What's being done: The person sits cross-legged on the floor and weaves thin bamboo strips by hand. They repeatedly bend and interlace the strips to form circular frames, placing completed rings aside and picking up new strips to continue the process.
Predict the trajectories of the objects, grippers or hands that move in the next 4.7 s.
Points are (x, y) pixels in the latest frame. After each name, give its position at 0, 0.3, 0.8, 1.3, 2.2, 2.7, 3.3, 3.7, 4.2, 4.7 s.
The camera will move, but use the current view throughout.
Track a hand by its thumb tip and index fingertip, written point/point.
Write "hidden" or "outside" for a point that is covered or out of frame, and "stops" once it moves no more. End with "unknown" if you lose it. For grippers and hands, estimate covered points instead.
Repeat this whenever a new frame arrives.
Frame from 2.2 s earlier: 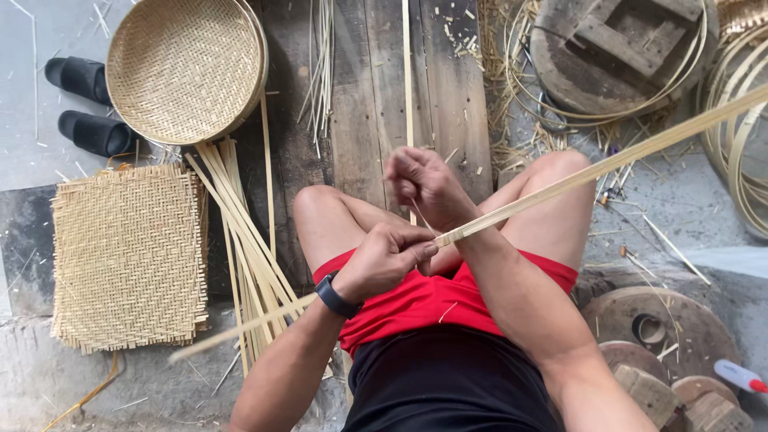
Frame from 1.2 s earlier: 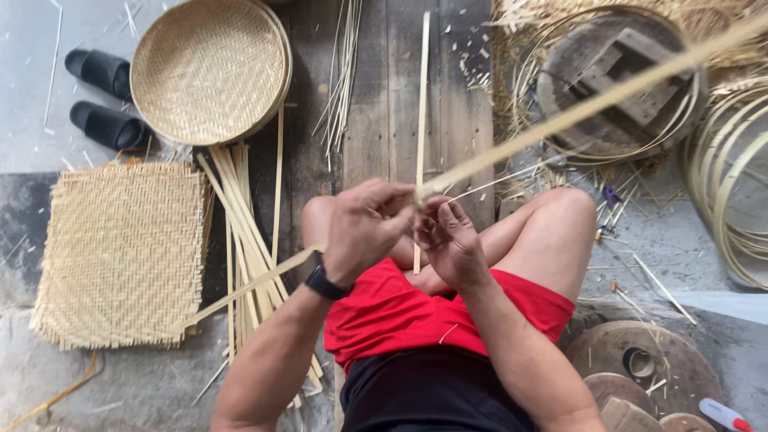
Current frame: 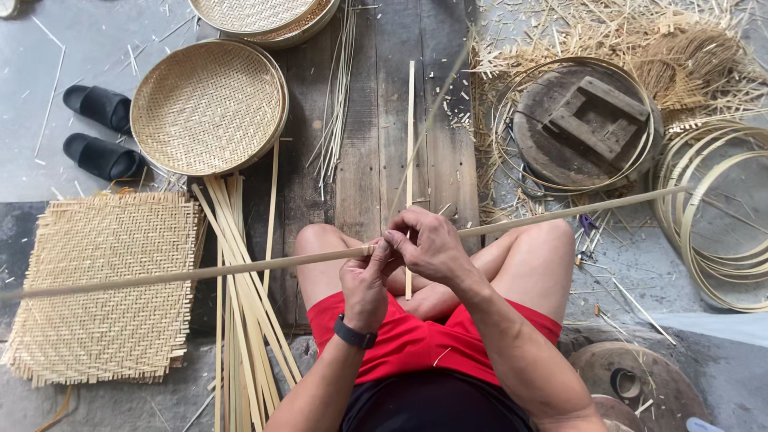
long bendable bamboo hoop strip: (372, 250) (398, 248) (392, 249) (420, 213) (417, 215) (429, 213) (429, 216) (463, 253) (456, 254) (488, 243)
thin bamboo binding strip: (426, 126) (373, 148) (392, 204) (459, 295) (400, 300) (448, 302) (441, 277) (486, 233) (697, 223) (731, 218)
left hand: (381, 243)/(392, 238) (386, 260)/(377, 247) (402, 248)/(400, 243) (398, 233)/(404, 229) (407, 225)/(403, 219) (410, 220)/(413, 209) (420, 226)/(417, 216) (456, 258)/(441, 256) (396, 261)/(392, 266) (240, 267)/(223, 289)
right hand: (391, 233)/(396, 231) (393, 233)/(400, 234) (402, 218)/(406, 213) (428, 254)/(420, 246) (427, 235)/(419, 231) (426, 266)/(445, 282) (430, 244)/(428, 258) (481, 167)/(473, 183) (738, 186)/(741, 165) (761, 186)/outside

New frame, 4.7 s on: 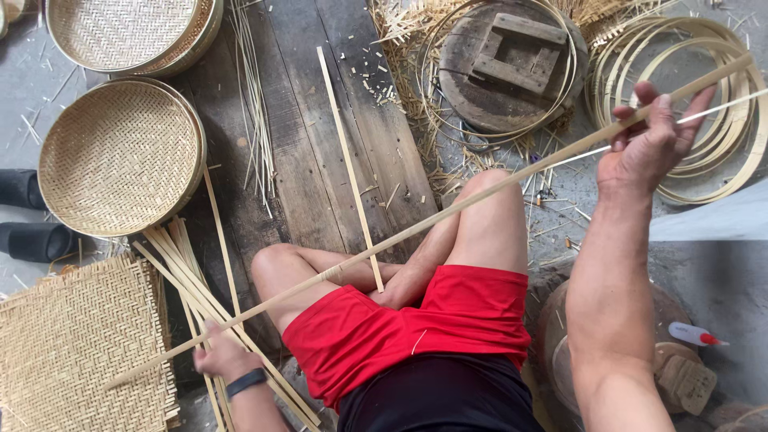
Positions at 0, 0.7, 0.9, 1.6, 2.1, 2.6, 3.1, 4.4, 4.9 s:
long bendable bamboo hoop strip: (438, 217) (375, 261) (374, 270) (359, 274) (366, 268) (358, 273) (310, 265) (287, 130) (295, 181)
thin bamboo binding strip: (654, 130) (575, 77) (545, 37) (431, 197) (435, 209) (428, 223) (343, 276) hidden (521, 101)
left hand: (200, 315)/(193, 340) outside (102, 220)/(149, 221) (336, 216)/(343, 232) (346, 235)/(360, 232) (354, 244)/(369, 254) (261, 141)/(286, 140) (286, 227)/(297, 219) (316, 282)/(316, 276)
right hand: (671, 91)/(727, 70) outside/(619, 6) (486, 65)/(476, 46) (400, 210)/(355, 221) (408, 219)/(367, 234) (412, 227)/(369, 239) (320, 302)/(330, 252) (425, 121)/(428, 131) (512, 63)/(512, 81)

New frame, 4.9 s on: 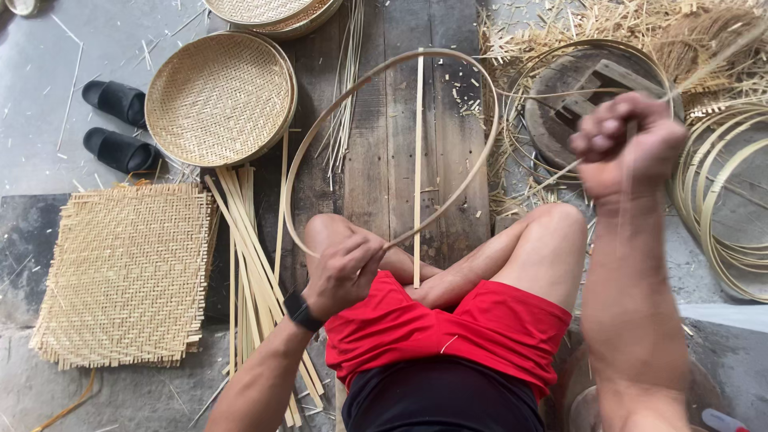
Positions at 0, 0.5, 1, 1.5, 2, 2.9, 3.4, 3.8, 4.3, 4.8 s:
long bendable bamboo hoop strip: (391, 154) (332, 118) (379, 116) (417, 108) (426, 125) (430, 185) (495, 213) (433, 173) (477, 176) (405, 168)
thin bamboo binding strip: (630, 138) (615, 110) (567, 170) (417, 220) (423, 225) (379, 159) (440, 247) (304, 225) (422, 238) (407, 229)
left hand: (380, 252)/(383, 246) (220, 248)/(237, 251) (292, 196)/(305, 196) (382, 223)/(395, 216) (388, 224)/(401, 220) (422, 237)/(422, 236) (434, 268)/(437, 270) (398, 243)/(405, 230) (407, 256)/(417, 252) (395, 244)/(403, 231)
right hand: (632, 100)/(628, 116) (612, 121)/(608, 126) (578, 166)/(566, 181) (436, 231)/(437, 223) (438, 231)/(443, 232) (413, 213)/(415, 202) (440, 202)/(447, 217) (404, 244)/(402, 238) (455, 207)/(461, 220) (401, 248)/(411, 236)

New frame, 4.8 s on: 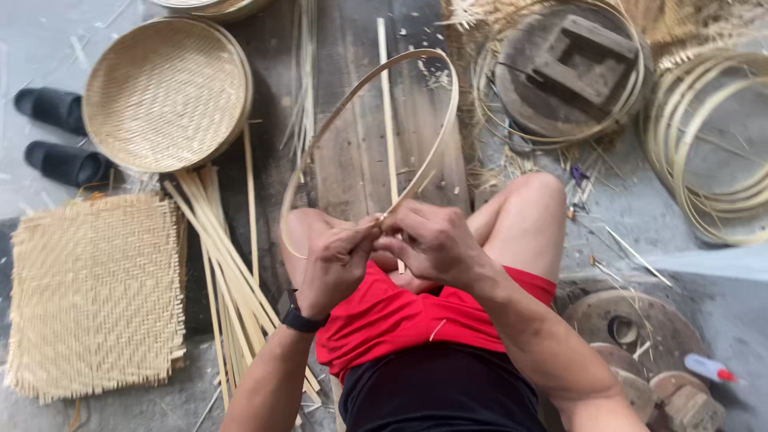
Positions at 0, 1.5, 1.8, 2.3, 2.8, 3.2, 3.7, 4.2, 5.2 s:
long bendable bamboo hoop strip: (372, 154) (468, 121) (479, 145) (392, 136) (345, 133) (209, 218) (218, 292) (260, 287) (261, 210)
thin bamboo binding strip: (382, 218) (392, 240) (360, 230) (330, 261) (317, 224) (322, 252) (367, 214) hidden hidden
left hand: (371, 235)/(378, 220) (382, 253)/(389, 257) (386, 244)/(397, 233) (353, 240)/(365, 219) (300, 234)/(283, 220) (314, 251)/(307, 245) (361, 204)/(371, 201) (389, 187)/(392, 202) (404, 203)/(410, 227)
right hand: (377, 240)/(386, 226) (391, 209)/(384, 216) (375, 202)/(365, 207) (360, 250)/(360, 242) (297, 234)/(283, 231) (321, 242)/(322, 239) (377, 217)/(373, 212) (398, 205)/(407, 203) (400, 182)/(402, 184)

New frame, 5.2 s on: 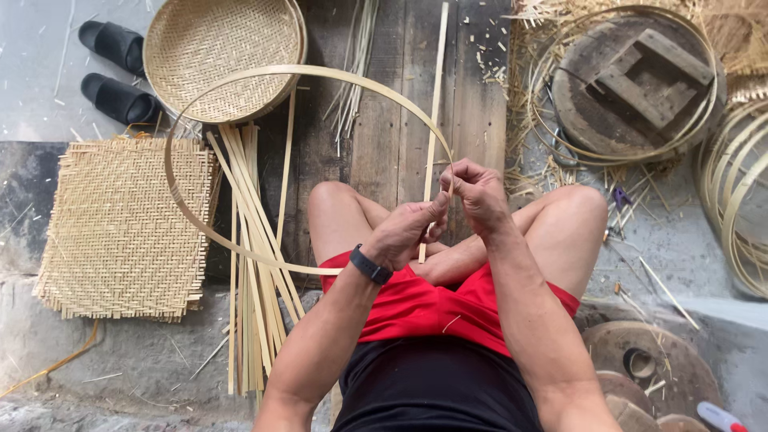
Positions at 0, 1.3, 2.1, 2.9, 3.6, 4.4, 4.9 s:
long bendable bamboo hoop strip: (308, 172) (483, 141) (608, 93) stops
flat bamboo strip: (432, 132) (432, 132) (434, 124) (442, 104) (448, 140) (526, 148) (530, 150)
flat bamboo strip: hidden hidden (259, 234) (210, 228) (373, 168) (512, 165) (515, 167)
left hand: (442, 193)/(443, 219) (337, 157)/(343, 148) (295, 281)/(275, 289) (256, 322)/(261, 319) (348, 261)/(354, 252) (417, 244)/(421, 236) (443, 240)/(447, 237)
right hand: (441, 171)/(443, 174) (585, 195)/(574, 198) (406, 220)/(419, 216) (448, 203)/(443, 209) (410, 219)/(406, 209) (479, 206)/(478, 192) (482, 204)/(482, 191)

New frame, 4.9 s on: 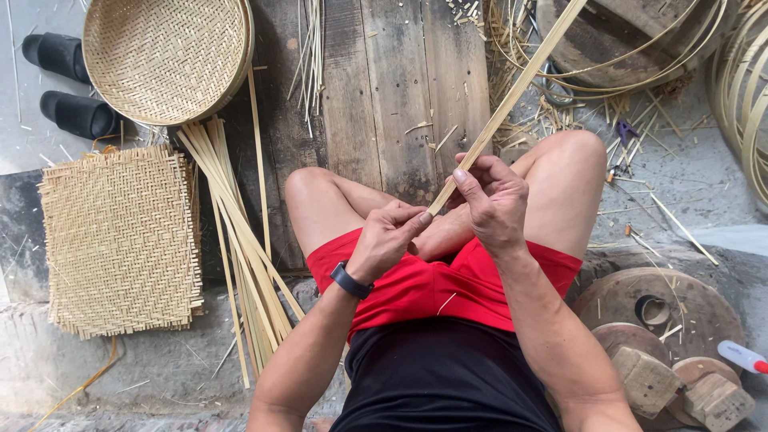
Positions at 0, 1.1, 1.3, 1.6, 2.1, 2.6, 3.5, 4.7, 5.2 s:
flat bamboo strip: (510, 98) (346, 35) (245, 19) (194, 24) (264, 35) (387, 45) (489, 81) (594, 108) (594, 25)
flat bamboo strip: (492, 124) (366, 80) (279, 69) (237, 78) (272, 202) (342, 205) (306, 311) (282, 284) (270, 286)
thin bamboo binding strip: hidden hidden hidden hidden (393, 115) (393, 205) (389, 198) (452, 154) (314, 120)
left hand: (426, 215)/(431, 209) (340, 164)/(352, 173) (265, 154)/(281, 159) (229, 159)/(246, 163) (279, 152)/(293, 156) (358, 176)/(371, 189) (392, 212)/(400, 228) (428, 216)/(421, 236) (402, 202)/(412, 189)
right hand: (459, 171)/(458, 157) (369, 109)/(362, 116) (289, 121)/(302, 119) (279, 108)/(283, 110) (509, 140)/(512, 140) (400, 180)/(397, 169) (415, 216)/(412, 210) (444, 156)/(444, 170) (402, 193)/(402, 189)

